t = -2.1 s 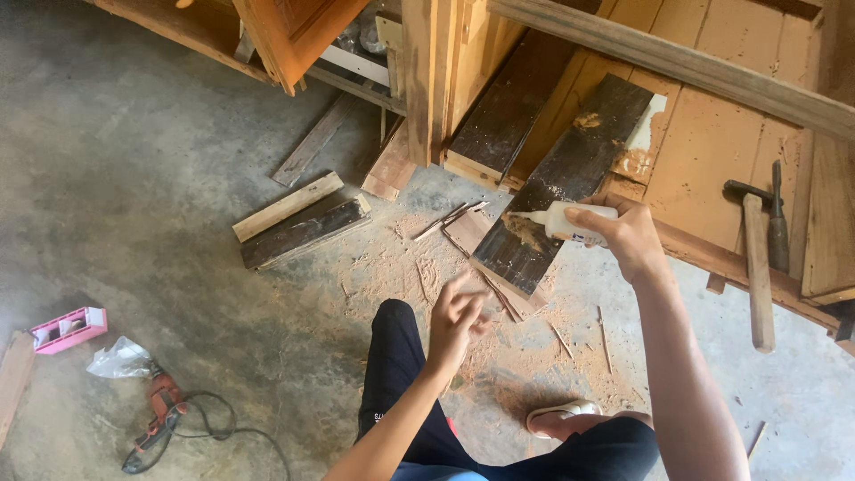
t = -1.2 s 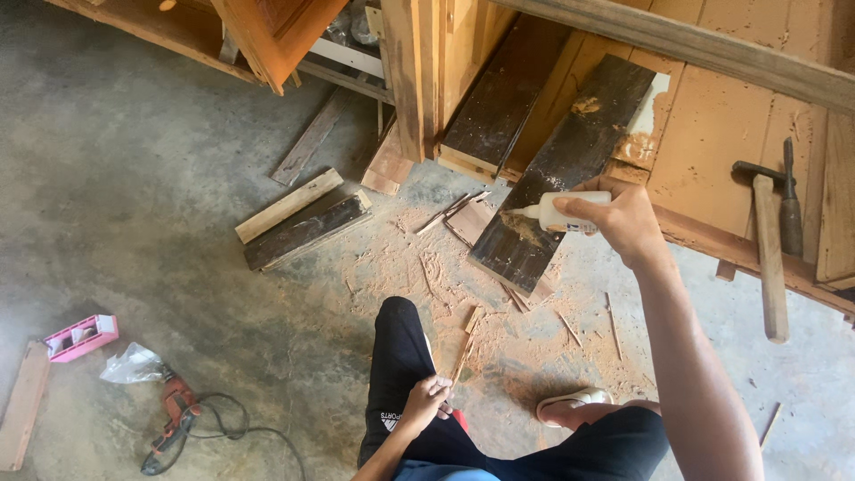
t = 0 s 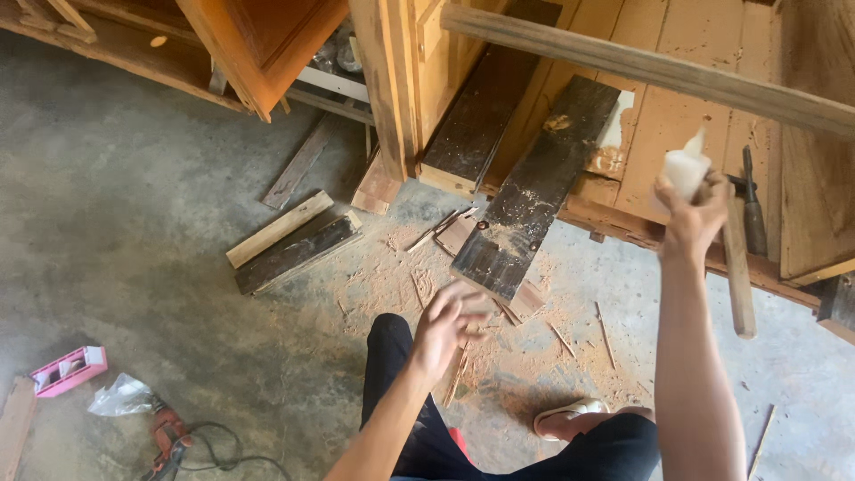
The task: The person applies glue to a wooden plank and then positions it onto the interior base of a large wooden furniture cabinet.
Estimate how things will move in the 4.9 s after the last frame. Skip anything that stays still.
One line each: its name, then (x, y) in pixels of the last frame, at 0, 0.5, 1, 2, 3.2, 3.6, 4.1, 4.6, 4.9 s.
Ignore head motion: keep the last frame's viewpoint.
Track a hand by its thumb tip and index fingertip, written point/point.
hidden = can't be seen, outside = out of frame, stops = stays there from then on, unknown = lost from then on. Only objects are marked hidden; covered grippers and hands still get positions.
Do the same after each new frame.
long wooden plank with one dark face: (538, 188) (538, 186) (533, 192) (542, 162) (555, 190) (555, 188) (535, 208) (539, 203) (539, 197)
left hand: (462, 306)/(465, 293) (505, 285)/(501, 267) (505, 304)/(494, 286) (484, 263)/(487, 233) (499, 297)/(504, 286) (500, 301)/(480, 271) (505, 345)/(490, 314) (507, 346)/(493, 306) (506, 337)/(494, 298)
right hand: (655, 181)/(693, 168) (656, 180)/(704, 176) (654, 185)/(703, 174) (653, 185)/(700, 172) (659, 194)/(706, 171) (685, 181)/(746, 163) (597, 165)/(601, 149) (588, 154)/(595, 162) (601, 150)/(605, 158)

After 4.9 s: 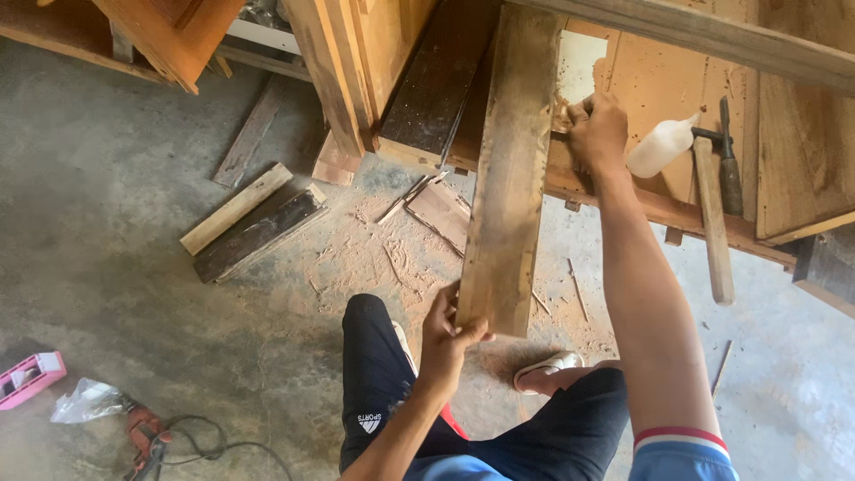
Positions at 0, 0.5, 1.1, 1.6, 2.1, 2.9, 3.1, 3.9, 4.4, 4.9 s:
long wooden plank with one dark face: (513, 168) (521, 143) (517, 151) (519, 147) (519, 147) (519, 147) (519, 147) (519, 147) (519, 147) (526, 144)
left hand: (486, 324)/(471, 282) (497, 266)/(481, 234) (497, 262)/(472, 232) (465, 123)/(452, 96) (466, 132)/(452, 72) (467, 133)/(455, 71) (467, 134)/(454, 72) (463, 134)/(452, 73) (466, 128)/(452, 71) (492, 259)/(486, 242)
right hand: (576, 108)/(580, 117) (583, 127)/(584, 139) (554, 118)/(561, 105) (559, 105)/(562, 112) (540, 216)/(543, 216) (554, 223)/(540, 217) (560, 227)/(543, 218) (572, 236)/(540, 219) (574, 239)/(545, 223) (580, 242)/(544, 220)

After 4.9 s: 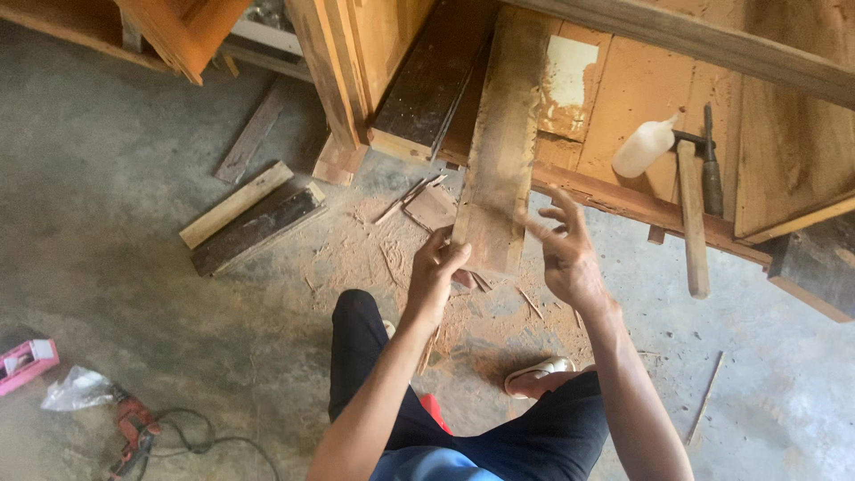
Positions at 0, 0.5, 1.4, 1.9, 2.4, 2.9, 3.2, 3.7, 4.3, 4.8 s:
long wooden plank with one dark face: (508, 140) (485, 190) (481, 194) (479, 206) (477, 211) (479, 213) (482, 207) (483, 203) stops
left hand: (471, 247)/(468, 233) (441, 313)/(449, 285) (428, 325)/(428, 286) (422, 336)/(422, 295) (423, 336)/(423, 306) (429, 332)/(426, 301) stops
right hand: (558, 235)/(522, 212) (560, 125)/(562, 105) (527, 126)/(532, 133) (522, 133)/(525, 142) (528, 133)/(527, 135) (543, 148)/(521, 132) (534, 148)/(519, 134) (539, 161)/(520, 136) (547, 155)/(520, 135) (545, 160)/(520, 124)

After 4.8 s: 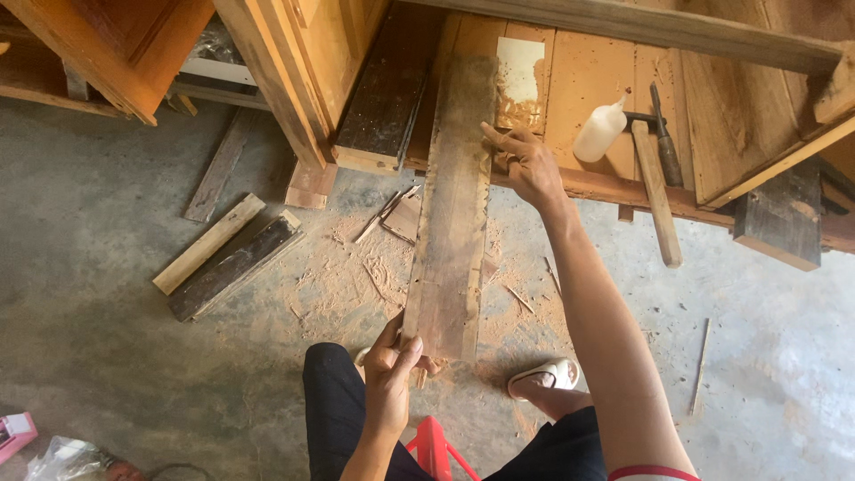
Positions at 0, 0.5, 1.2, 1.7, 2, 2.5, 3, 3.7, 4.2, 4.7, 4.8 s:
long wooden plank with one dark face: (456, 204) (455, 205) (453, 208) (453, 210) (452, 211) (451, 206) (404, 168) (452, 204) stops
left hand: (417, 340)/(416, 309) (415, 339)/(417, 309) (412, 340)/(415, 310) (413, 338)/(416, 308) (414, 340)/(416, 310) (402, 338)/(408, 310) (323, 319)/(370, 288) (403, 335)/(414, 316) (416, 338)/(413, 304) stops
right hand: (512, 158)/(483, 126) (517, 156)/(488, 123) (511, 164)/(486, 118) (508, 159)/(477, 131) (508, 158)/(479, 141) (526, 151)/(508, 104) (513, 151)/(490, 118) (536, 112)/(535, 98) (524, 109)/(512, 97) (584, 158)/(625, 116) (580, 141)/(645, 103)

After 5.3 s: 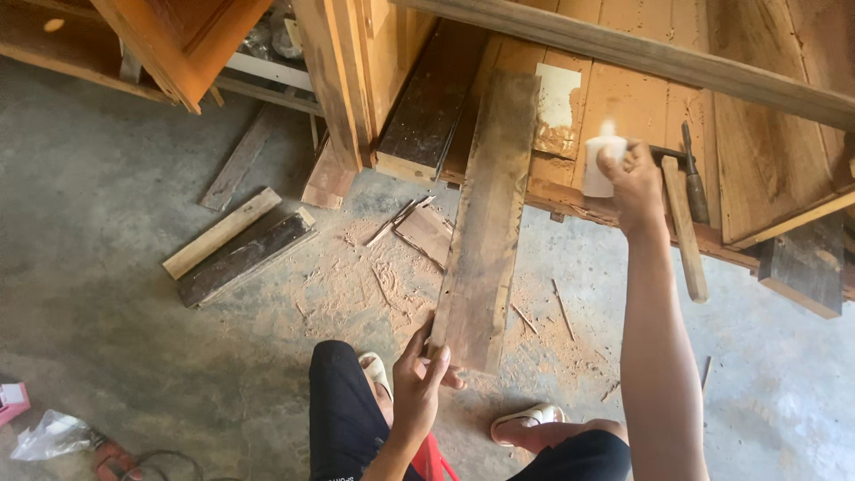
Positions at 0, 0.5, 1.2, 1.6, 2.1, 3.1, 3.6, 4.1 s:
white plastic glue bottle: (604, 163) (600, 167) (586, 165) (585, 165) (586, 165) (586, 165) (612, 160) (627, 156)
right hand: (599, 152)/(614, 143) (602, 168)/(607, 159) (592, 153)/(598, 156) (590, 151)/(598, 156) (590, 151)/(597, 156) (589, 152)/(596, 156) (614, 168)/(623, 153) (597, 162)/(647, 152)

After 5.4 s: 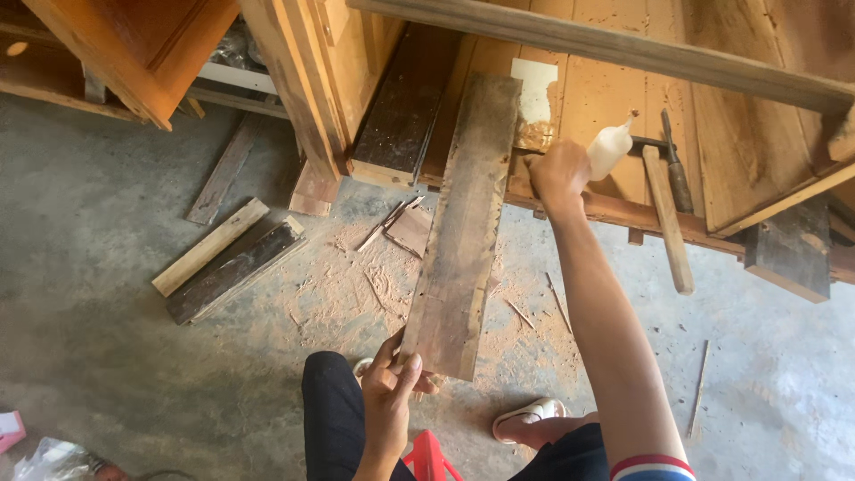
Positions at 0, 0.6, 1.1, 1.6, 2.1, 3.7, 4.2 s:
left hand: (416, 357)/(413, 329) (418, 358)/(413, 327) (419, 358)/(413, 326) (419, 358)/(414, 328) (419, 357)/(412, 327) (426, 360)/(423, 328) (445, 341)/(426, 316)
right hand: (523, 156)/(548, 169) (517, 143)/(521, 149) (504, 152)/(502, 152) (517, 140)/(518, 147) (540, 126)/(540, 116) (533, 134)/(543, 153) (505, 328)/(507, 296)

